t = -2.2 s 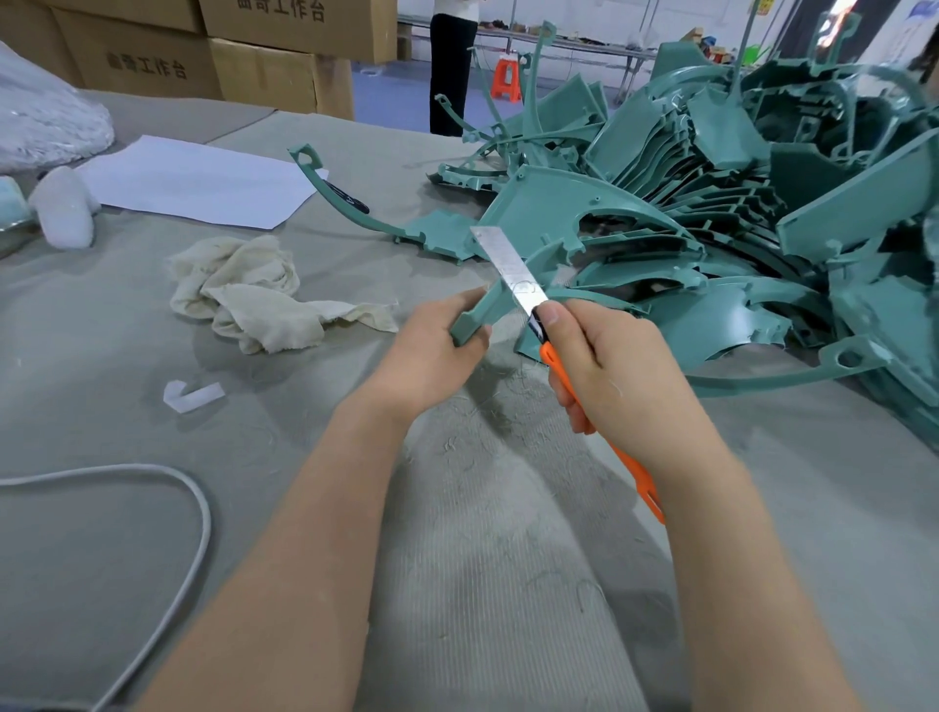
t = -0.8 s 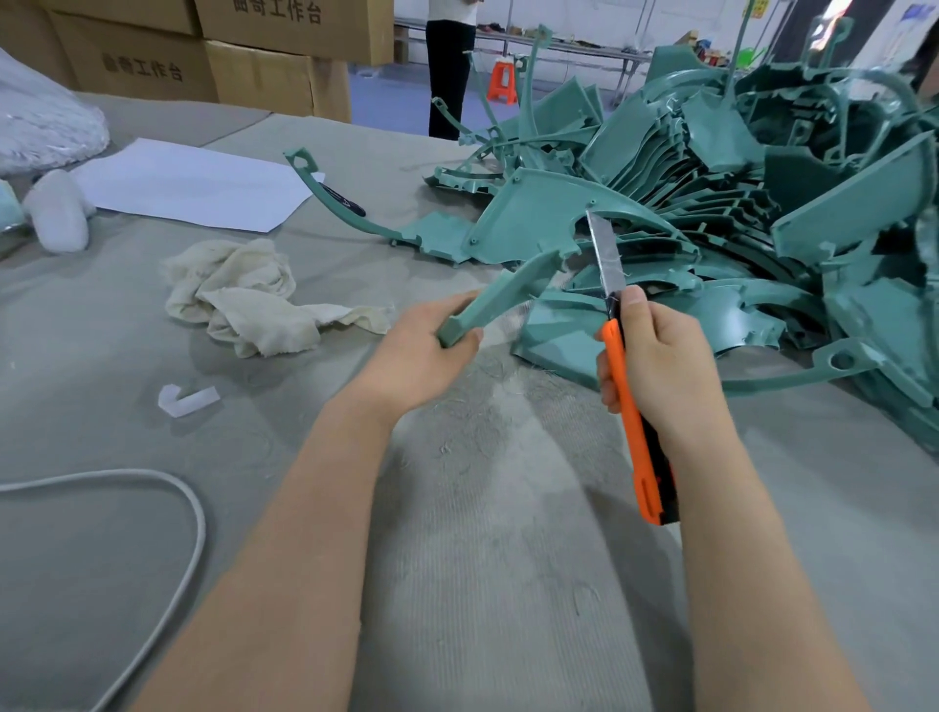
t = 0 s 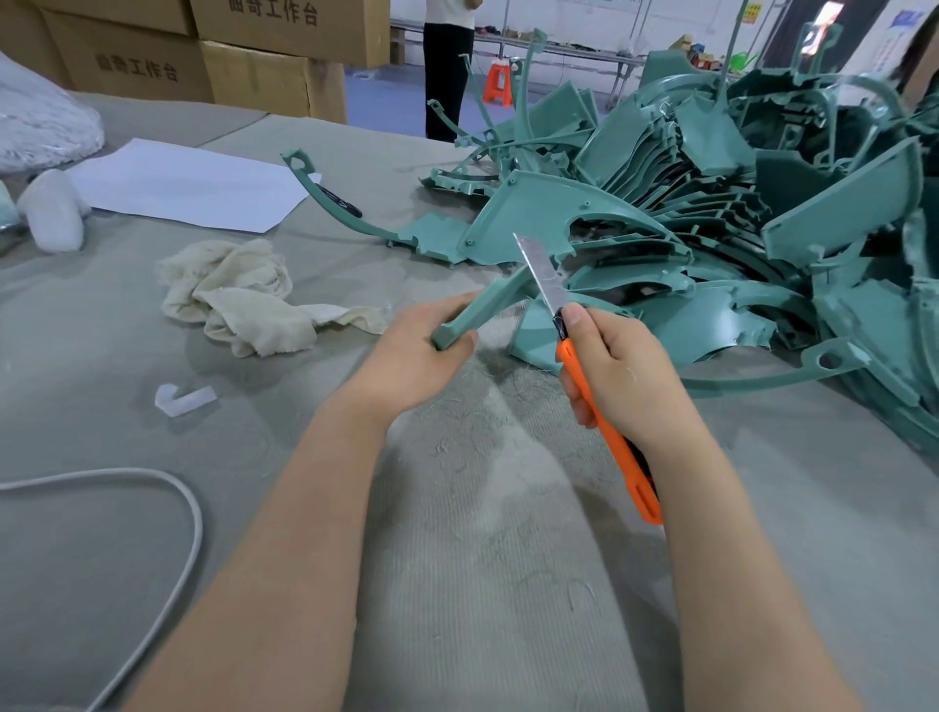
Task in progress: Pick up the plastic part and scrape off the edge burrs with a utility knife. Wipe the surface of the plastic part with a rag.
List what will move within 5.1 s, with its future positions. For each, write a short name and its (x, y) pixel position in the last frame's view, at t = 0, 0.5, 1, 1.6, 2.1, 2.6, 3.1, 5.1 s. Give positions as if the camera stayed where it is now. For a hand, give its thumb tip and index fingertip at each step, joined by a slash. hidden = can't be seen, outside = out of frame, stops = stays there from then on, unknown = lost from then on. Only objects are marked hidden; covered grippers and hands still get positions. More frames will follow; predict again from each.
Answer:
green plastic part: (493, 301) (490, 301) (460, 263) (427, 246) (507, 263) (549, 283) (488, 362) hidden
orange utility knife: (584, 382) (579, 397) (613, 400) (585, 400) (626, 443) stops
off-white rag: (249, 299) (249, 299) (249, 299) (249, 299) (249, 299) (249, 299) (367, 260) (549, 340)
left hand: (470, 329)/(487, 333) (467, 330)/(475, 327) (459, 295)/(459, 298) (400, 244)/(405, 234) (502, 284)/(500, 275) (332, 227)/(343, 285) (376, 264)/(389, 268) (485, 232)/(500, 236)
right hand: (568, 307)/(572, 366) (544, 318)/(543, 382) (584, 322)/(579, 352) (590, 354)/(601, 339) (557, 294)/(548, 289) (615, 305)/(602, 278) (534, 344)/(542, 332) (625, 264)/(598, 277)

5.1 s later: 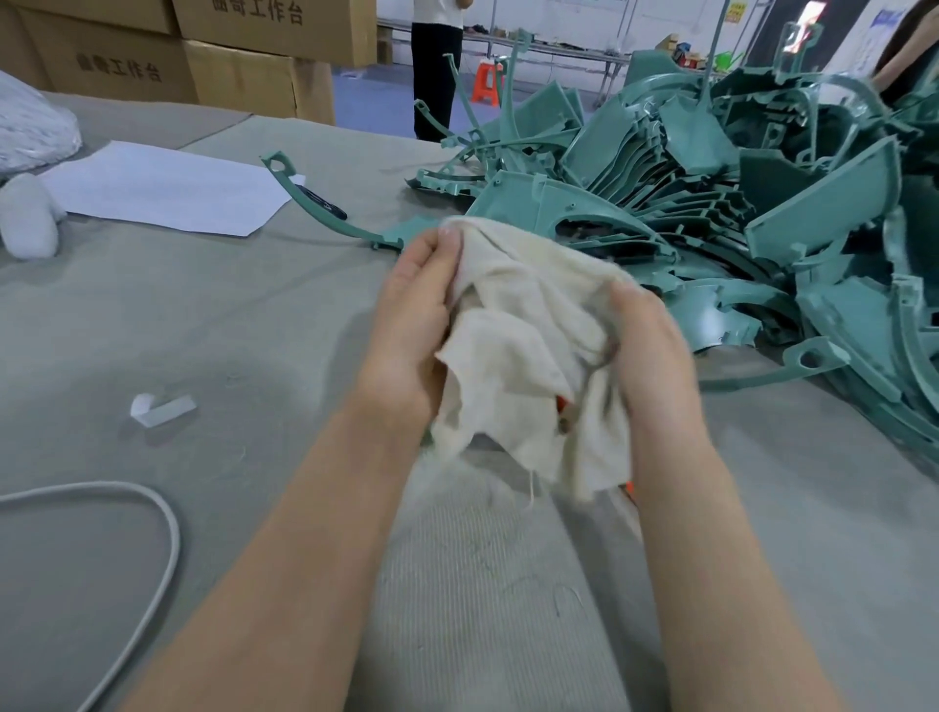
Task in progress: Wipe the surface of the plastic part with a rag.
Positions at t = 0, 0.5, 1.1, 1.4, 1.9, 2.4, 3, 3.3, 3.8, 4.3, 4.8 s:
green plastic part: hidden (489, 375) (488, 315) (532, 273) (493, 301) (494, 225) (471, 360) (473, 367) (484, 381) (548, 278) (482, 290)
off-white rag: (528, 345) (635, 335) (601, 314) (483, 278) (559, 240) (473, 258) (477, 244) (481, 246) (580, 314) (658, 308) (629, 303)
left hand: (466, 234)/(481, 239) (484, 356)/(417, 318) (442, 251)/(457, 259) (461, 248)/(522, 277) (457, 241)/(501, 255) (427, 240)/(472, 256) (484, 317)/(505, 308) (486, 325)/(507, 318) (468, 342)/(490, 344) (623, 320)/(606, 299) (474, 317)/(482, 304)
right hand: (607, 265)/(581, 278) (648, 291)/(641, 332) (637, 320)/(604, 268) (469, 320)/(474, 264) (552, 273)/(562, 230) (465, 309)/(466, 242) (484, 269)/(466, 216) (506, 251)/(493, 258) (582, 269)/(551, 267) (709, 290)/(666, 288) (677, 272)/(647, 265)

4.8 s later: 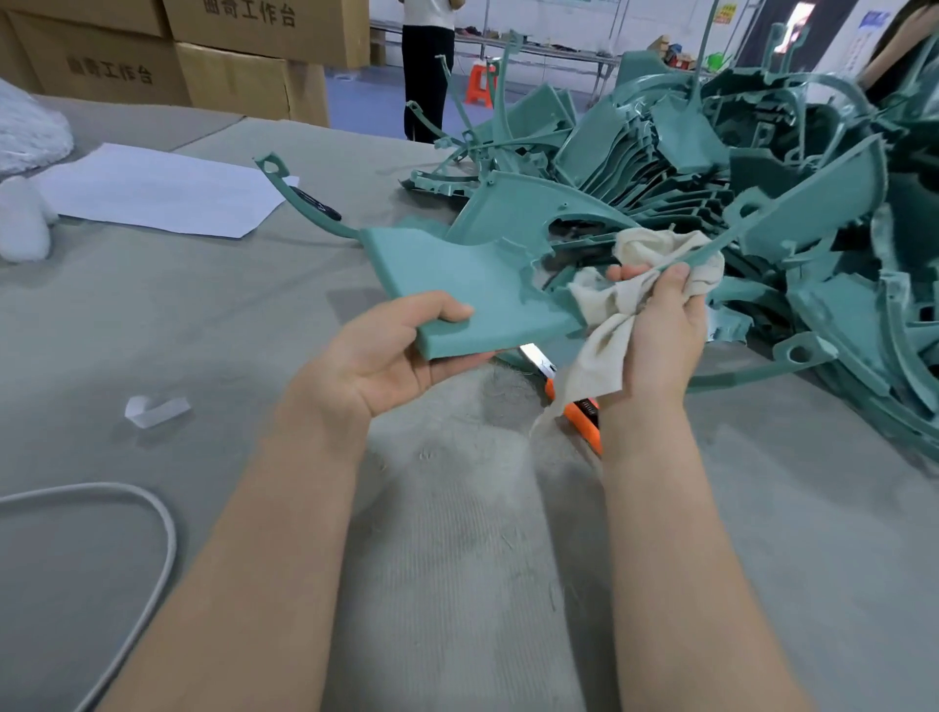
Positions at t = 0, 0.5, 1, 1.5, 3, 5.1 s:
green plastic part: (477, 289) (438, 293) (439, 294) (422, 305) (413, 288) (411, 219)
off-white rag: (624, 301) (614, 305) (644, 344) (645, 334) (603, 315) (458, 311)
left hand: (469, 316)/(477, 304) (424, 313)/(434, 298) (415, 310)/(431, 292) (399, 319)/(415, 308) (399, 302)/(412, 290) (421, 253)/(432, 248)
right hand: (670, 270)/(641, 264) (658, 265)/(661, 250) (687, 294)/(662, 306) (715, 272)/(678, 277) (621, 286)/(636, 249) (482, 287)/(467, 242)

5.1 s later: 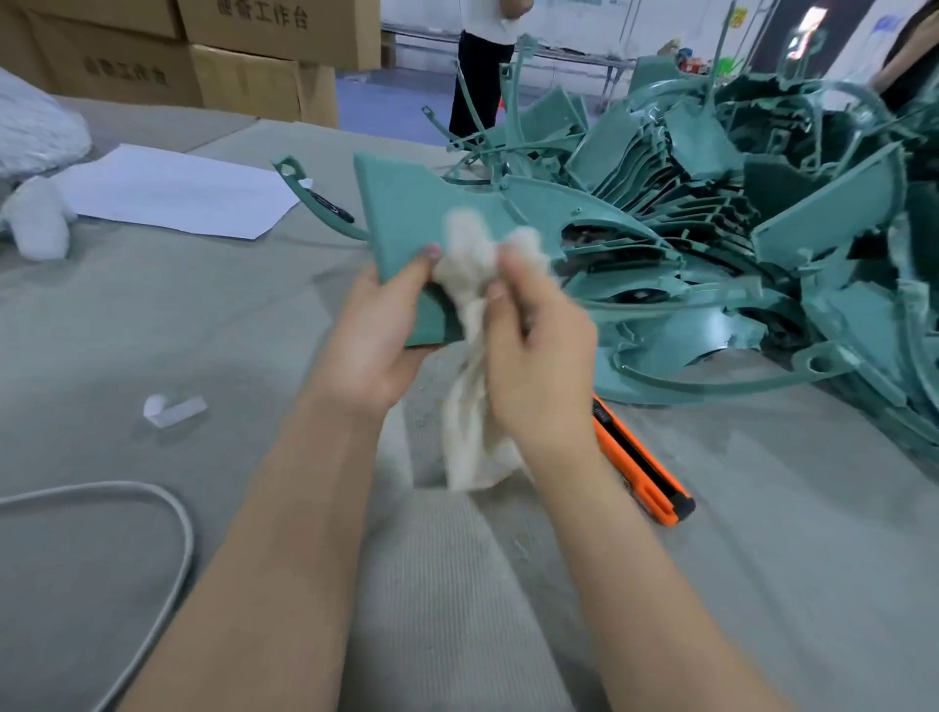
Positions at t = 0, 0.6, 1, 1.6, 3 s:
green plastic part: (428, 223) (467, 246) (416, 236) (456, 222) (477, 222)
off-white rag: (475, 316) (491, 224) (478, 207) (499, 323) (524, 256)
left hand: (438, 257)/(447, 252) (492, 293)/(511, 276) (437, 244)/(452, 230) (461, 236)/(482, 235) (469, 247)/(483, 249)
right hand: (500, 292)/(485, 247) (520, 80)/(502, 154) (446, 240)/(457, 190) (506, 170)/(502, 197) (587, 143)/(558, 177)

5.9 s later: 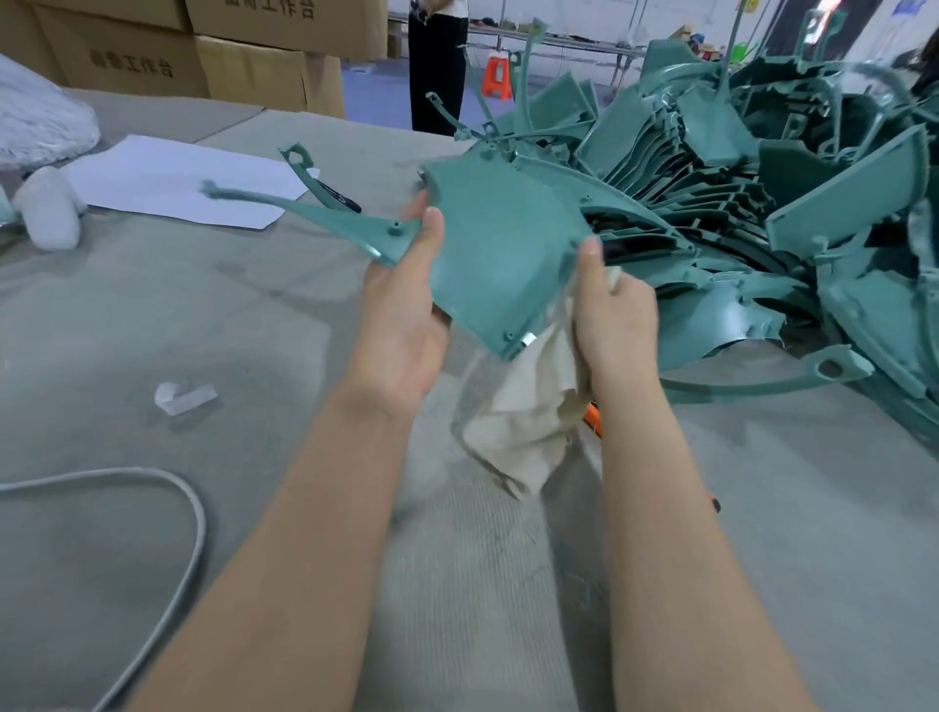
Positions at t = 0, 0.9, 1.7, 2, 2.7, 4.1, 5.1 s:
green plastic part: (491, 250) hidden hidden (443, 253) (507, 293) (487, 283) (530, 247)
off-white rag: (540, 396) hidden hidden (498, 269) (587, 214) (580, 297) (633, 297)

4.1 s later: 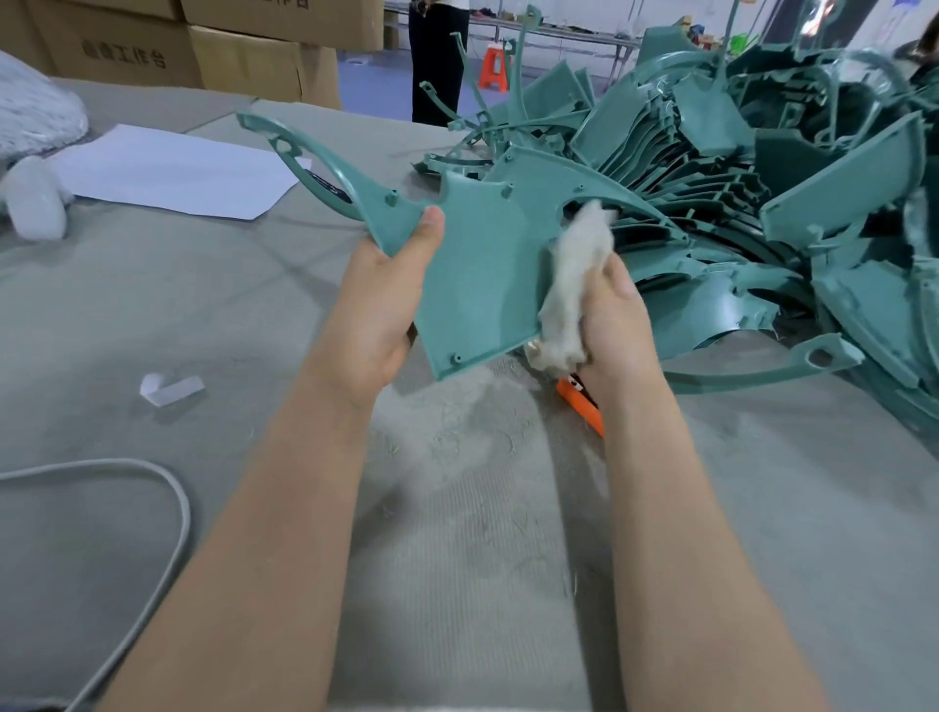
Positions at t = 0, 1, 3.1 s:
green plastic part: (477, 272) (519, 234) (483, 180)
off-white rag: (572, 286) (626, 286) (524, 253)
left hand: (439, 213)/(459, 213) (470, 205)/(484, 192) (459, 200)/(479, 184)
right hand: (579, 254)/(562, 249) (610, 294)/(592, 281) (513, 268)/(504, 247)

